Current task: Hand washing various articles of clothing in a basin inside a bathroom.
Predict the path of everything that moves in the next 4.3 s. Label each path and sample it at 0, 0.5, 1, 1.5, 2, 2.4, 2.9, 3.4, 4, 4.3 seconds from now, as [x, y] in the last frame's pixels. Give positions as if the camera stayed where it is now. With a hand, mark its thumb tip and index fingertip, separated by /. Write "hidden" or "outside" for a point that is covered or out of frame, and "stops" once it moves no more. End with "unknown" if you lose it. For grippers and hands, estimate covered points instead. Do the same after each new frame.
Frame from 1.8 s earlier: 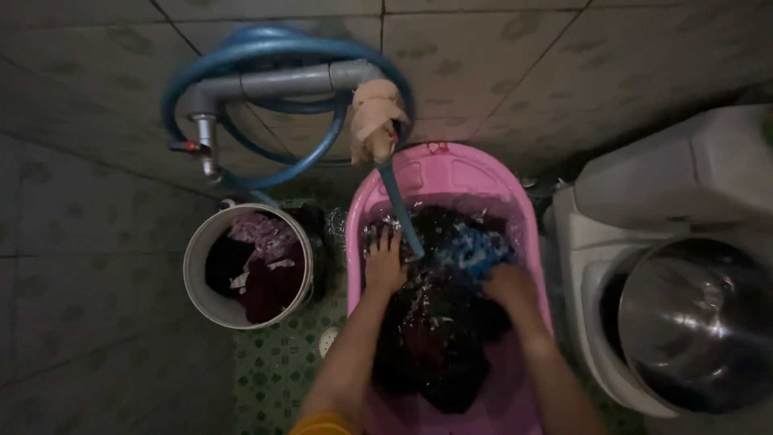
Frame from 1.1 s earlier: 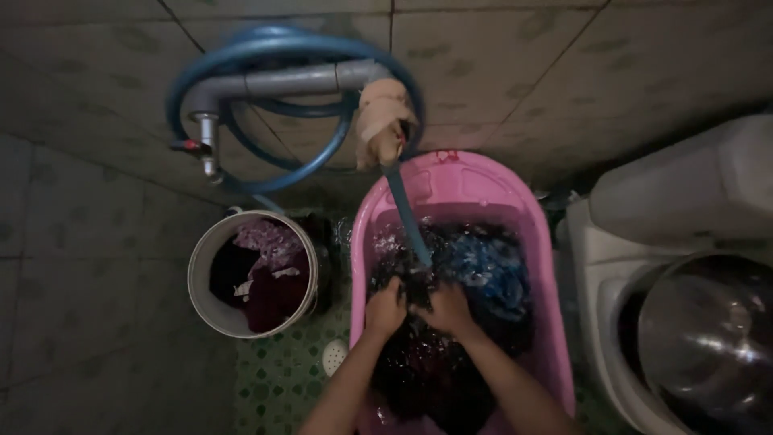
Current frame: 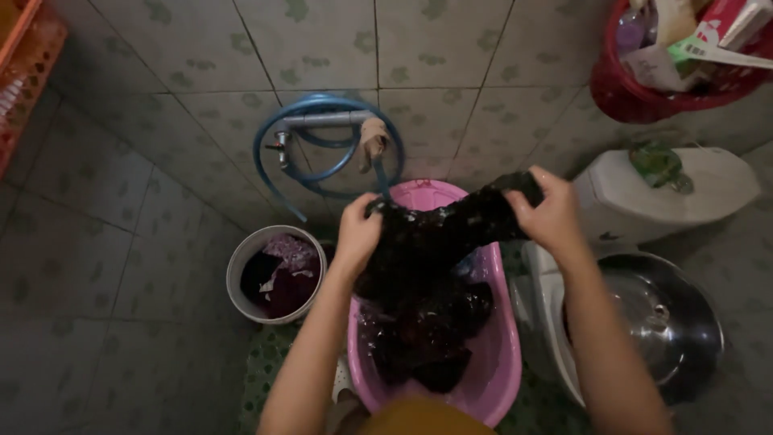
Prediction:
dark green patterned garment: [435, 236] [446, 268] [417, 285] [431, 280] [428, 278] [420, 271] [427, 275] [442, 288] [456, 267] [440, 246]
left hand: [379, 212]/[385, 202] [450, 229]/[453, 216] [417, 246]/[440, 254] [423, 265]/[437, 265] [410, 263]/[430, 269] [414, 263]/[430, 258] [418, 270]/[435, 265] [424, 268]/[424, 263] [450, 276]/[455, 259] [407, 253]/[418, 227]
right hand: [509, 192]/[519, 186] [440, 257]/[448, 225] [428, 280]/[425, 264] [439, 268]/[433, 255] [438, 268]/[437, 260] [411, 281]/[425, 260] [434, 256]/[438, 254] [464, 257]/[458, 259] [436, 275]/[436, 254] [457, 234]/[453, 221]

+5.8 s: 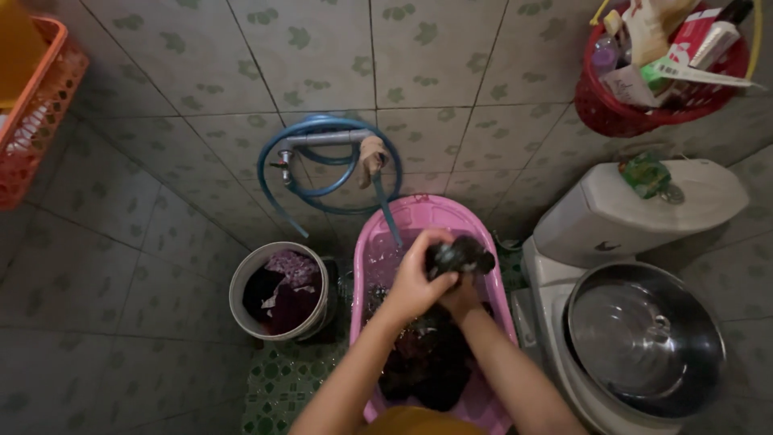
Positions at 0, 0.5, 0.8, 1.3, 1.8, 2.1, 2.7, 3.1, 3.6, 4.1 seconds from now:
dark green patterned garment: [457, 259] [418, 240] [415, 239] [439, 224] [445, 215] [426, 215] [423, 241] [433, 261] [444, 254] [371, 267]
left hand: [451, 281]/[447, 244] [381, 269]/[401, 273] [400, 239]/[428, 247] [395, 219]/[397, 197] [437, 250]/[448, 225] [430, 279]/[451, 258] [442, 315]/[463, 307] [451, 331]/[463, 322] [438, 327]/[464, 319] [327, 300]/[331, 274]
right hand: [446, 258]/[417, 254] [437, 205]/[417, 204] [406, 231]/[401, 205] [491, 195]/[471, 199] [445, 175]/[419, 192] [424, 187]/[409, 207] [412, 232]/[413, 238] [419, 243]/[426, 253] [431, 240]/[430, 245] [389, 234]/[383, 240]

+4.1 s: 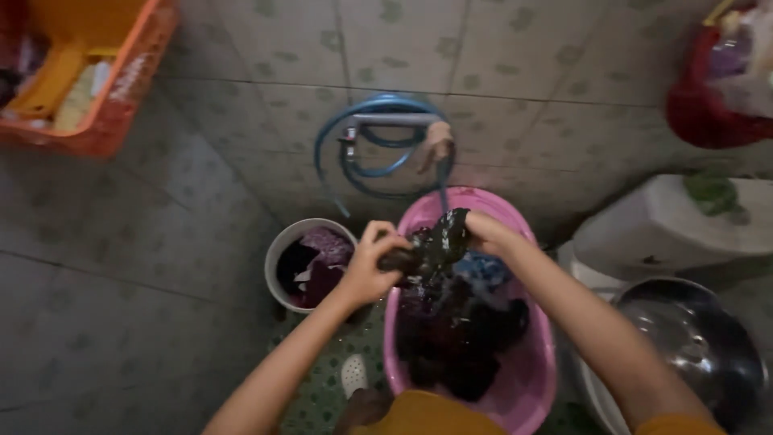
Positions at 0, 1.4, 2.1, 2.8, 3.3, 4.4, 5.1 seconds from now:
dark green patterned garment: [429, 249] [325, 235] [321, 240] stops
blue camouflage garment: [481, 271] [481, 271] [481, 271] [476, 268] [484, 256] [498, 258] [505, 240]
left hand: [397, 274]/[407, 249] [311, 232]/[301, 223] [348, 253]/[343, 249] [440, 314]/[437, 303] [465, 302]/[454, 264] [485, 227]/[480, 225] [488, 242]/[469, 200]
right hand: [447, 220]/[440, 225] [350, 244]/[352, 236] [385, 260]/[381, 247] [465, 291]/[466, 285] [515, 269]/[509, 248] [559, 251]/[561, 243] [553, 188]/[551, 197]

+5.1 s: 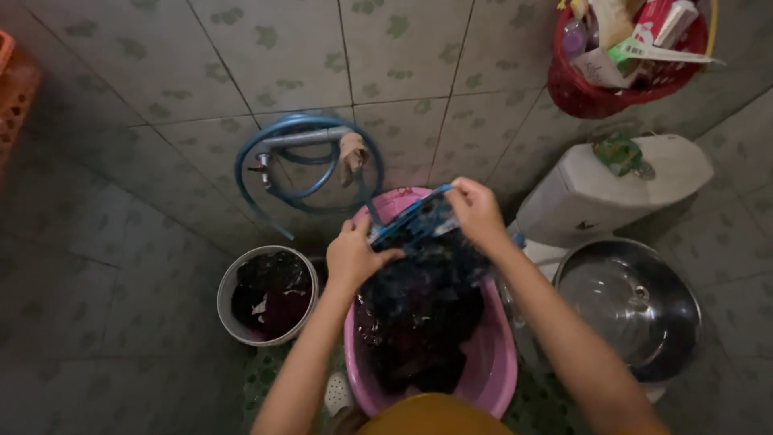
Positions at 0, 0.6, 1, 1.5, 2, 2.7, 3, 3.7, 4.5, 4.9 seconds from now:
blue camouflage garment: [423, 248] [450, 240] [431, 268] [417, 291] [407, 280] [428, 228] [439, 216] [410, 240] [409, 279] [415, 267]
left hand: [400, 256]/[376, 220] [426, 285]/[413, 274] [393, 256]/[396, 251] [401, 309]/[404, 287] [395, 290]/[393, 279] [415, 234]/[420, 228] [426, 215]/[435, 194] [403, 234]/[396, 212] [370, 285]/[364, 282] [407, 305]/[401, 292]
right hand: [447, 195]/[447, 203] [474, 174]/[479, 188] [467, 234]/[470, 242] [413, 307]/[414, 285] [415, 296]/[415, 280] [437, 202]/[437, 203] [444, 222]/[433, 192] [436, 241]/[419, 231] [443, 271]/[448, 270] [410, 297]/[417, 284]

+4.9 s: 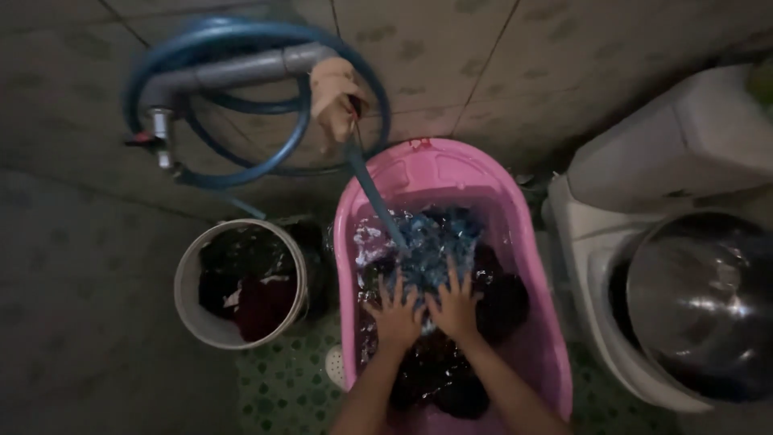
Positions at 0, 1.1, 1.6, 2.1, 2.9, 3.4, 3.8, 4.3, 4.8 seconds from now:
blue camouflage garment: [432, 251] [443, 233] [511, 138] [526, 36] [563, 240] [533, 288] [561, 263] [540, 225] [556, 218]
left hand: [423, 308]/[415, 288] [457, 257]/[439, 224] [489, 128]/[458, 92] [549, 13]/outside [426, 202]/[448, 243] [519, 225]/[562, 211] [507, 190]/[549, 205] [449, 207]/[490, 240] [512, 193]/[504, 152]
right hand: [427, 296]/[437, 279] [453, 223]/[462, 227] [520, 159]/[564, 119] [441, 205]/[464, 177] [618, 153]/[628, 130] [559, 239]/[558, 240] [605, 219]/[573, 210] [621, 168]/[610, 149] [601, 168]/[581, 170]

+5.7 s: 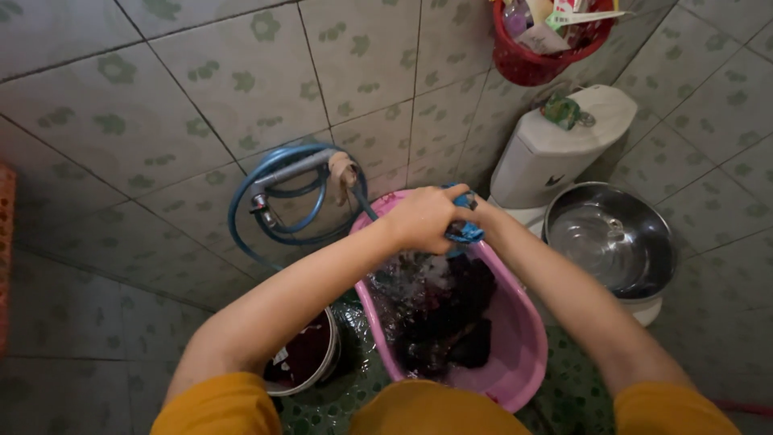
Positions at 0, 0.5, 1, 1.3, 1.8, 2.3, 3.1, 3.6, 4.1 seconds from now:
blue camouflage garment: [464, 221] [439, 232] [305, 304] [264, 342] [274, 374] [271, 386] stops
dark red and black garment: hidden hidden [422, 321] [422, 321] [422, 321] [422, 321] [445, 325] [451, 241] [454, 250]
left hand: [456, 240]/[477, 225] [433, 258]/[446, 235] [262, 313]/[261, 294] [219, 348]/[199, 353] [243, 357]/[220, 358] [330, 334]/[306, 325] [429, 346]/[422, 335] [451, 278]/[427, 260] [423, 300]/[414, 294]
right hand: [466, 210]/[471, 198] [425, 205]/[414, 214] [327, 284]/[322, 277] [288, 335]/[272, 315] [305, 387]/[292, 377] [365, 324]/[357, 318] [455, 317]/[456, 311] [457, 219]/[452, 216] [483, 200]/[480, 203]

